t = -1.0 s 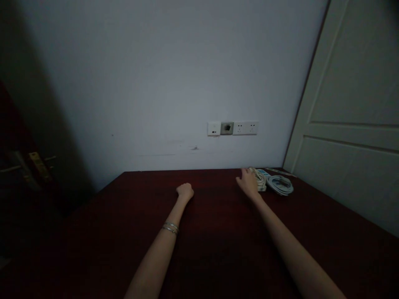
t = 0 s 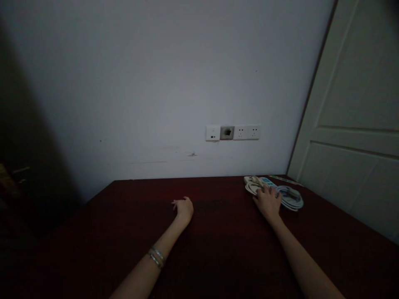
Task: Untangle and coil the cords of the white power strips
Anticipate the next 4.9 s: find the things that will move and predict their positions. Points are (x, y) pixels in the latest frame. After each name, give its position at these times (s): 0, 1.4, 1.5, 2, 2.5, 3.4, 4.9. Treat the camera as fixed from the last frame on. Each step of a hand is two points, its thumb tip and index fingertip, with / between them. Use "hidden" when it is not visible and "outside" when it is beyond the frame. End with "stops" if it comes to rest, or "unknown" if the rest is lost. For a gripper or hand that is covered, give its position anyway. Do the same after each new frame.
white power strip with cream cord: (253, 185) (257, 187) (256, 187) (251, 189) (208, 192) (188, 203) (190, 201)
white power strip with blue sockets and grey cord: (285, 194) (285, 194) (285, 194) (285, 194) (285, 194) (285, 194) (279, 189)
left hand: (185, 204)/(184, 197) (186, 203)/(184, 196) (185, 204)/(184, 197) (187, 205)/(184, 198) (162, 193)/(165, 191) (173, 195)/(176, 192) (167, 194)/(170, 192)
right hand: (256, 196)/(258, 193) (259, 199)/(263, 190) (259, 199)/(263, 191) (254, 200)/(256, 194) (219, 205)/(217, 197) (202, 213)/(198, 195) (280, 199)/(301, 189)

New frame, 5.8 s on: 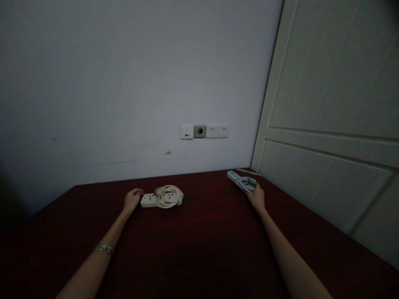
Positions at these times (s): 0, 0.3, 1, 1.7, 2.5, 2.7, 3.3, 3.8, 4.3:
white power strip with blue sockets and grey cord: (243, 182) (242, 181) (222, 170) (160, 223) (162, 224) (162, 225) (163, 225) (164, 225) (160, 221)
left hand: (140, 194)/(143, 192) (140, 194)/(143, 192) (139, 196)/(143, 193) (138, 197)/(143, 194) (137, 198)/(142, 195) (136, 197)/(141, 195) (164, 209)/(167, 205) (169, 208)/(170, 207) (166, 189)/(166, 188)
right hand: (245, 190)/(254, 181) (246, 188)/(255, 180) (228, 179)/(237, 167) (176, 229)/(179, 204) (179, 234)/(182, 202) (184, 241)/(183, 202) (178, 206)/(173, 198) (186, 203)/(178, 205) (179, 209)/(168, 200)

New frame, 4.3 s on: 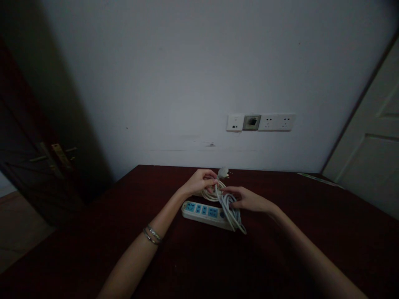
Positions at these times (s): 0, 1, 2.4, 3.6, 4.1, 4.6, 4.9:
left hand: (219, 183)/(218, 181) (219, 194)/(223, 194) (228, 205)/(230, 188) (223, 201)/(225, 199) (222, 200)/(226, 198) (226, 202)/(229, 199) (223, 201)/(227, 201)
right hand: (233, 207)/(219, 194) (237, 190)/(235, 186) (230, 195)/(227, 187) (230, 193)/(226, 189) (228, 203)/(232, 196) (232, 202)/(232, 198) (233, 199)/(233, 196)

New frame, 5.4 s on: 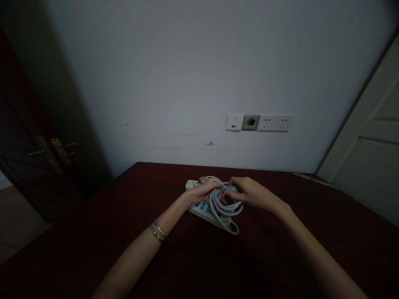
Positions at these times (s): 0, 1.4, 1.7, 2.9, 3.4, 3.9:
left hand: (223, 190)/(226, 196) (224, 201)/(223, 198) (221, 202)/(222, 195) (183, 160)/(179, 168) (187, 168)/(184, 174) (226, 179)/(229, 183)
right hand: (226, 194)/(228, 190) (321, 142)/(317, 148) (316, 141)/(308, 146) (362, 165)/(357, 167) (367, 154)/(364, 158) (281, 146)/(277, 152)

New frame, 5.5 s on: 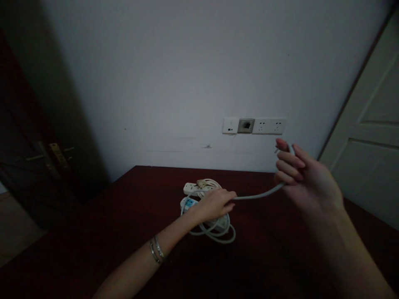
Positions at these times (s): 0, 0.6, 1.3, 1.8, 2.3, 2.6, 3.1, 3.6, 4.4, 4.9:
left hand: (235, 206)/(235, 204) (214, 196)/(211, 195) (206, 201)/(207, 196) (197, 201)/(199, 209) (195, 162)/(194, 170) (185, 153)/(187, 157) (208, 174)/(216, 171) (221, 192)/(229, 191) (221, 193)/(224, 193) (218, 187)/(219, 196)
right hand: (290, 144)/(279, 142) (346, 149)/(344, 139) (351, 163)/(360, 146) unknown

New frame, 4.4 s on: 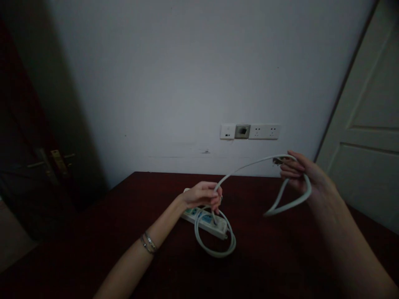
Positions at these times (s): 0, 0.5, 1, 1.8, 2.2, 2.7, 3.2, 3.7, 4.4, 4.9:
white power strip with blue sockets and grey cord: (206, 221) (206, 224) (206, 227) (205, 241) (205, 234) (205, 238) (204, 239) (205, 240) (204, 249) (205, 246)
left hand: (218, 196)/(221, 196) (215, 190)/(216, 200) (196, 143)/(205, 146) (203, 176)/(206, 183) (198, 196)/(196, 198) (187, 205)/(187, 207) (170, 204)/(170, 212) (181, 258)/(171, 268) (189, 208)/(179, 216) (206, 182)/(201, 192)
right hand: (285, 153)/(298, 164) (292, 154)/(307, 162) (264, 161)/(266, 163) (243, 152)/(243, 161) (223, 180)/(228, 182) (246, 177)/(245, 181) (266, 186)/(269, 193) (274, 186)/(276, 193) unknown

